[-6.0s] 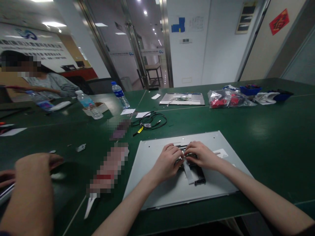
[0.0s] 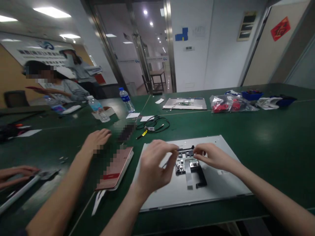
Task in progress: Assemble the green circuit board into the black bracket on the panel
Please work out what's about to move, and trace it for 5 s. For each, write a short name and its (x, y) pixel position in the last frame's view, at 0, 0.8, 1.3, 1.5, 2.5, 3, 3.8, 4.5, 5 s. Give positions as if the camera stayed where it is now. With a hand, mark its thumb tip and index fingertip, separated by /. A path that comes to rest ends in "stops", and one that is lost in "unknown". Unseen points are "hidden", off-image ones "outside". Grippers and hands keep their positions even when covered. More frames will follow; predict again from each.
left hand: (170, 154)/(171, 148) (182, 160)/(183, 160) (186, 171)/(187, 164) (187, 171)/(187, 163) (187, 175)/(185, 165) (187, 173)/(187, 164) stops
right hand: (195, 157)/(195, 158) (187, 162)/(187, 161) (189, 162)/(187, 162) (188, 163)/(187, 163) (190, 160)/(187, 161) (189, 171)/(186, 163) (189, 173)/(186, 163) (191, 170)/(188, 163) (190, 171)/(188, 164)

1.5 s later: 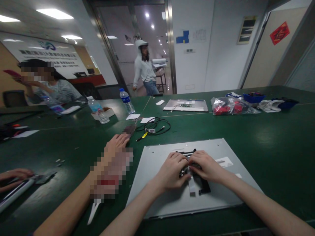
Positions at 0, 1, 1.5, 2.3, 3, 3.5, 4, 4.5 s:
right hand: (192, 168)/(191, 168) (193, 165)/(191, 166) (192, 176)/(189, 168) stops

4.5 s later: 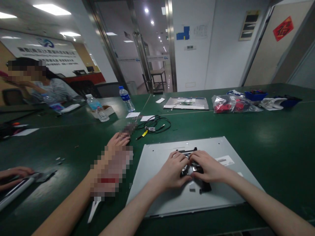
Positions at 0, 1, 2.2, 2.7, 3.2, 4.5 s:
right hand: (194, 175)/(191, 166) (196, 173)/(193, 162) (194, 176)/(192, 173) (194, 174)/(190, 169) (194, 170)/(192, 167) (194, 175)/(193, 167)

